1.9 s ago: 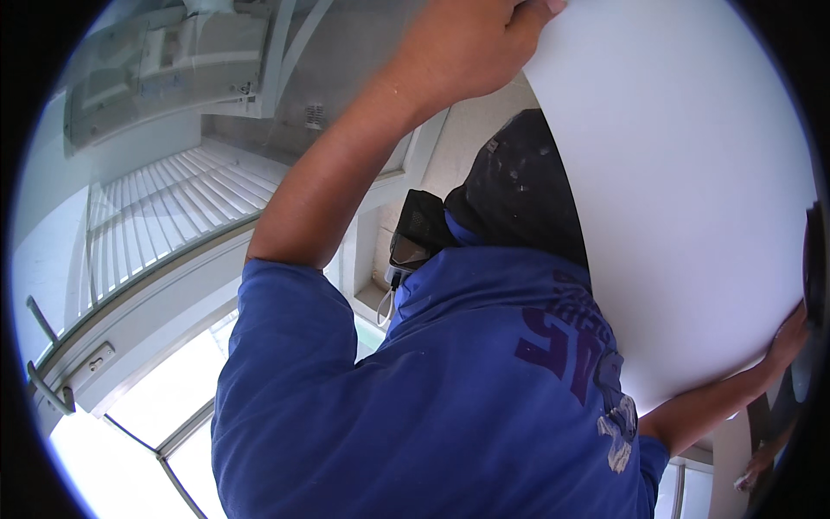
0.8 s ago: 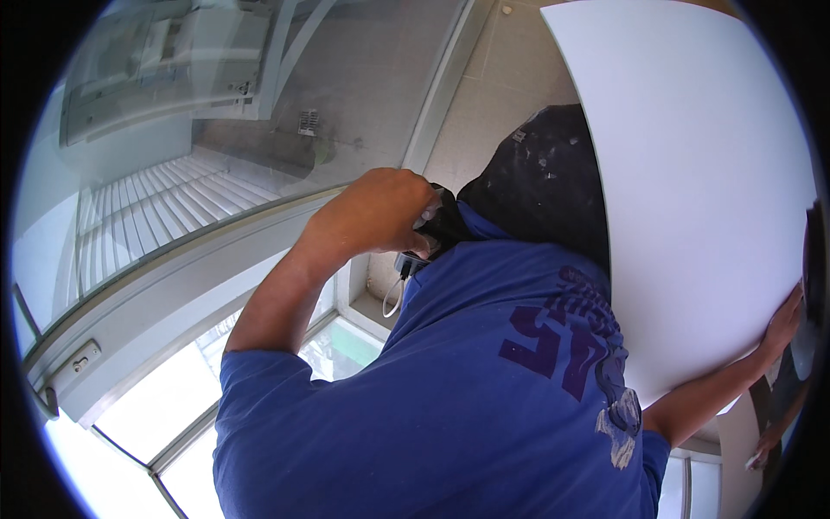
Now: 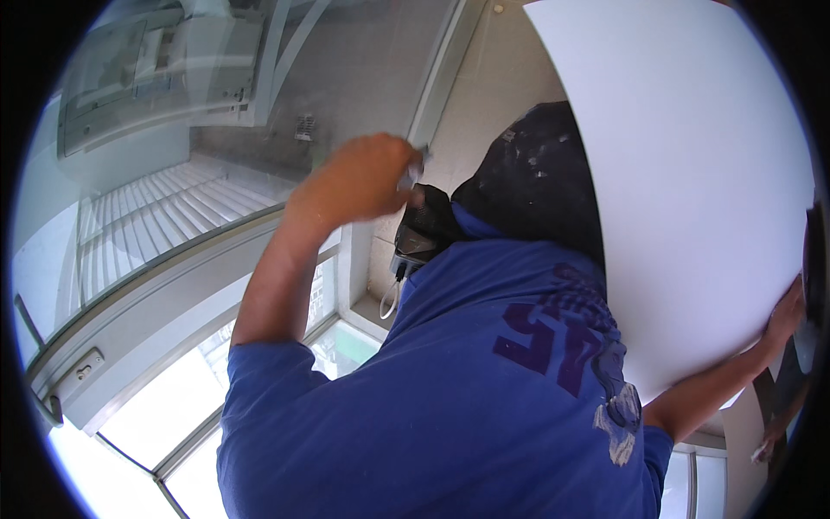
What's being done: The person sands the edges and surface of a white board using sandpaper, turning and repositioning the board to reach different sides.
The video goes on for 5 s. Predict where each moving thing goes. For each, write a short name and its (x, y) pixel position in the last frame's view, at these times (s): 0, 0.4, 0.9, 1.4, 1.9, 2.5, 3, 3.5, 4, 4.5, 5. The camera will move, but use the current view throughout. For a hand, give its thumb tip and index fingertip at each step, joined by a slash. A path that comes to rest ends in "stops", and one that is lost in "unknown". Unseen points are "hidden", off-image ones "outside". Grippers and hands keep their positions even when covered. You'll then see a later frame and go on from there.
large white board: (700, 188) (675, 172) (704, 191) (710, 190) (692, 182) (700, 205) (709, 220) (712, 211) (698, 188) (699, 187) (707, 277)
folded gray sandpaper: (415, 166) (525, 0) hidden hidden outside (565, 10) hidden hidden outside (459, 13) outside
left hand: (411, 192)/(410, 163) (508, 14)/outside unknown
right hand: (799, 267)/(794, 263) (796, 268)/(783, 267) (795, 258)/(778, 261) (794, 263)/(778, 266) (796, 277)/(780, 271) (792, 278)/(778, 279) (792, 272)/(774, 279) (792, 266)/(776, 269) (792, 273)/(778, 269) (792, 255)/(778, 259) (765, 323)/(776, 331)

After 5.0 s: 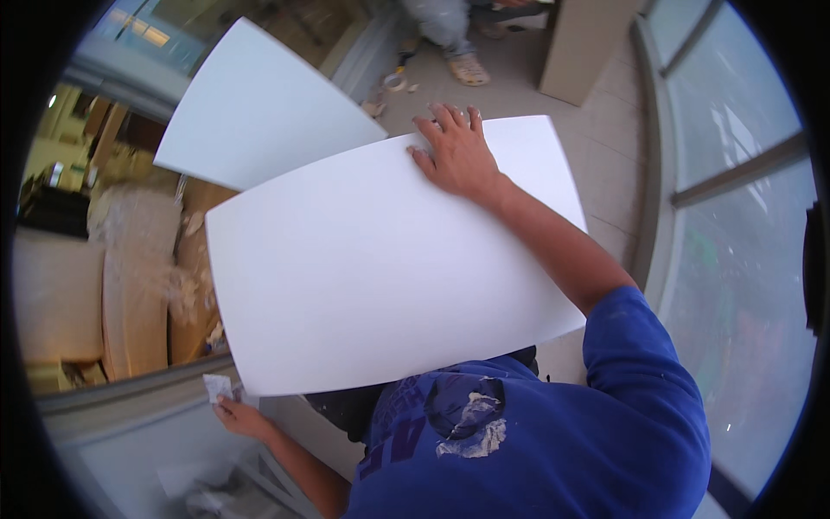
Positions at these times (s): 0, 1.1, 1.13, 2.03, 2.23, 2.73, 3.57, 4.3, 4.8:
large white board: (396, 253) (432, 268) (433, 272) (408, 267) (413, 258) (412, 260) (388, 263) (252, 221) (197, 330)
folded gray sandpaper: (218, 388) hidden hidden (246, 412) (247, 405) (234, 386) (282, 239) (104, 253) (118, 299)
left hand: (220, 394)/(220, 391) (211, 338)/(207, 339) (212, 342)/(207, 343) (251, 414)/(250, 414) (251, 406)/(250, 406) (233, 388)/(233, 391) (274, 237)/(273, 238) (94, 265)/(99, 264) unknown
right hand: (417, 148)/(422, 119) (520, 212)/(525, 169) (518, 213)/(520, 170) (563, 206)/(540, 180) (590, 215)/(568, 189) (543, 286)/(558, 237) (487, 314)/(486, 294) (458, 268)/(460, 216) unknown

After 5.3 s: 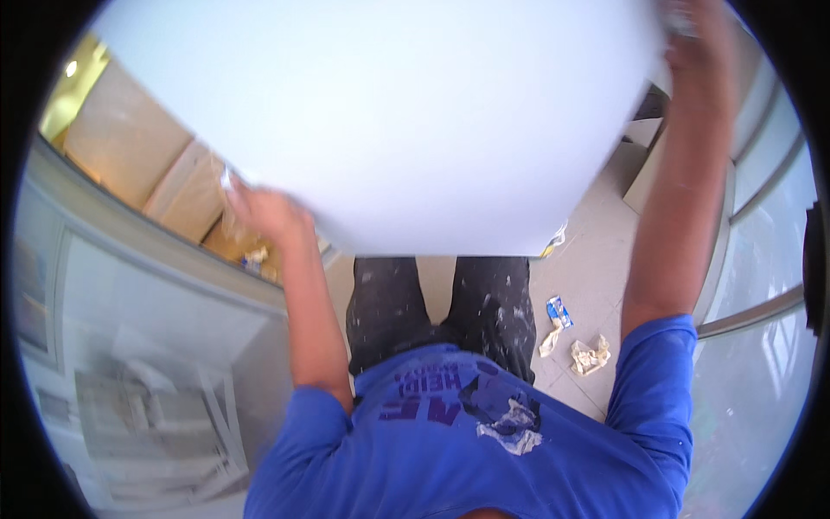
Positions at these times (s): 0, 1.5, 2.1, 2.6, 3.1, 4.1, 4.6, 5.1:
large white board: (415, 104) hidden hidden outside outside outside outside outside
folded gray sandpaper: (233, 180) hidden hidden outside hidden hidden hidden hidden

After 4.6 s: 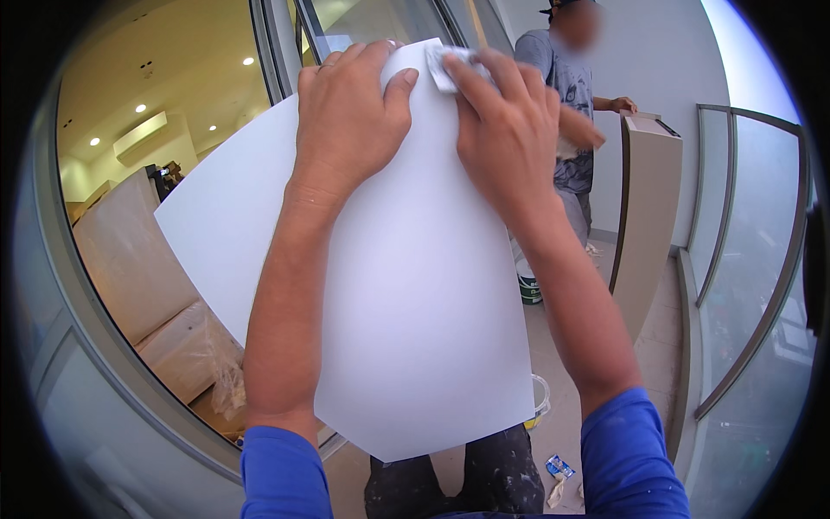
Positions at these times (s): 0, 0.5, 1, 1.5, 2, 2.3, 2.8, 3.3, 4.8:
folded gray sandpaper: (449, 67) (451, 94) (453, 106) (437, 58) (436, 49) (477, 160) (471, 147) (474, 175) (499, 246)
left hand: (407, 73)/(389, 48) (402, 78)/(383, 52) (397, 80)/(381, 52) (404, 74)/(384, 48) (407, 76)/(385, 51) (404, 79)/(381, 51) (401, 77)/(387, 51) (397, 81)/(374, 58) (398, 78)/(377, 50)
right hand: (469, 96)/(454, 62) (467, 115)/(452, 82) (470, 135)/(456, 102) (460, 81)/(440, 50) (463, 76)/(440, 45) (494, 182)/(475, 153) (490, 166)/(472, 135) (493, 198)/(476, 168) (505, 264)/(494, 234)

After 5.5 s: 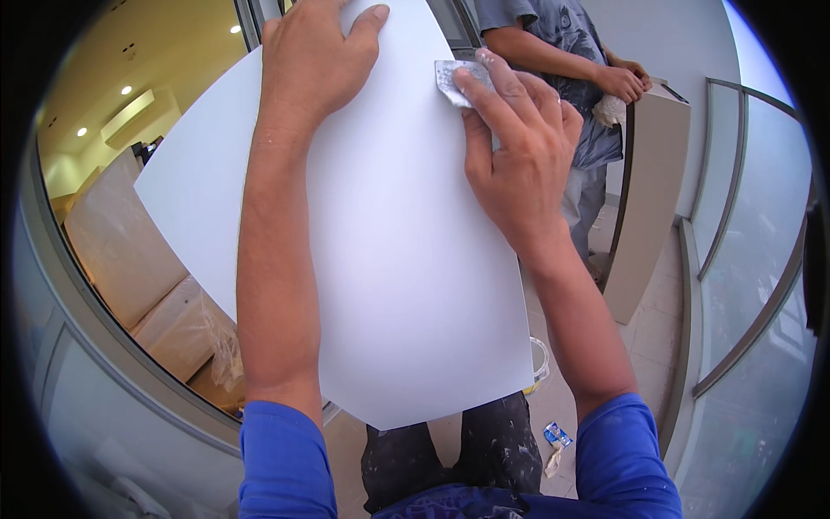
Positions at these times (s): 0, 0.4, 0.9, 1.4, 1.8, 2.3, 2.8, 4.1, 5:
folded gray sandpaper: (458, 82) (454, 86) (451, 92) (467, 126) (470, 135) (463, 120) (480, 151) (458, 83) (447, 65)
right hand: (476, 114)/(463, 76) (472, 121)/(463, 86) (471, 124)/(460, 90) (486, 154)/(471, 117) (484, 161)/(474, 130) (476, 149)/(470, 119) (497, 175)/(485, 145) (492, 105)/(457, 74) (480, 85)/(451, 57)

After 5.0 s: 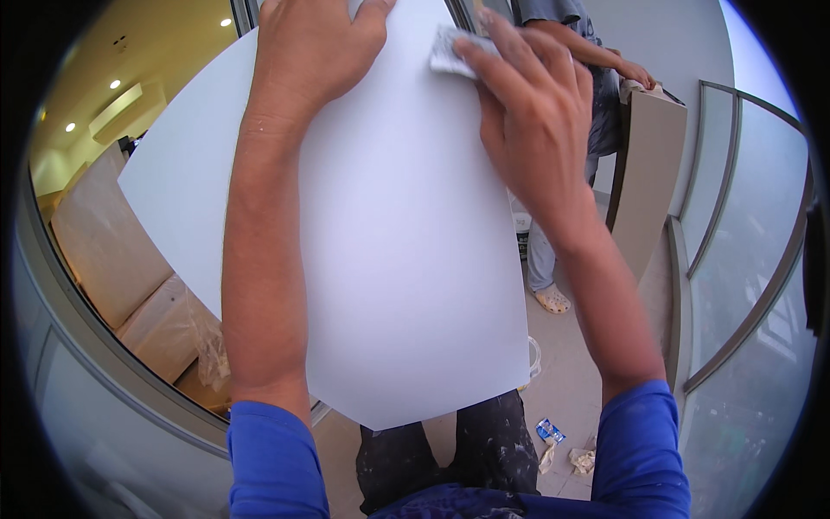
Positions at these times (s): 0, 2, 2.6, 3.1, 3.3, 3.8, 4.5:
folded gray sandpaper: (456, 52) outside (532, 237) (533, 209) (513, 173) (506, 180) (513, 183)
right hand: (490, 74)/(461, 44) (466, 22)/outside (546, 250)/(537, 225) (523, 215)/(522, 203) (492, 174)/(494, 167) (487, 185)/(488, 171) (493, 180)/(491, 172)

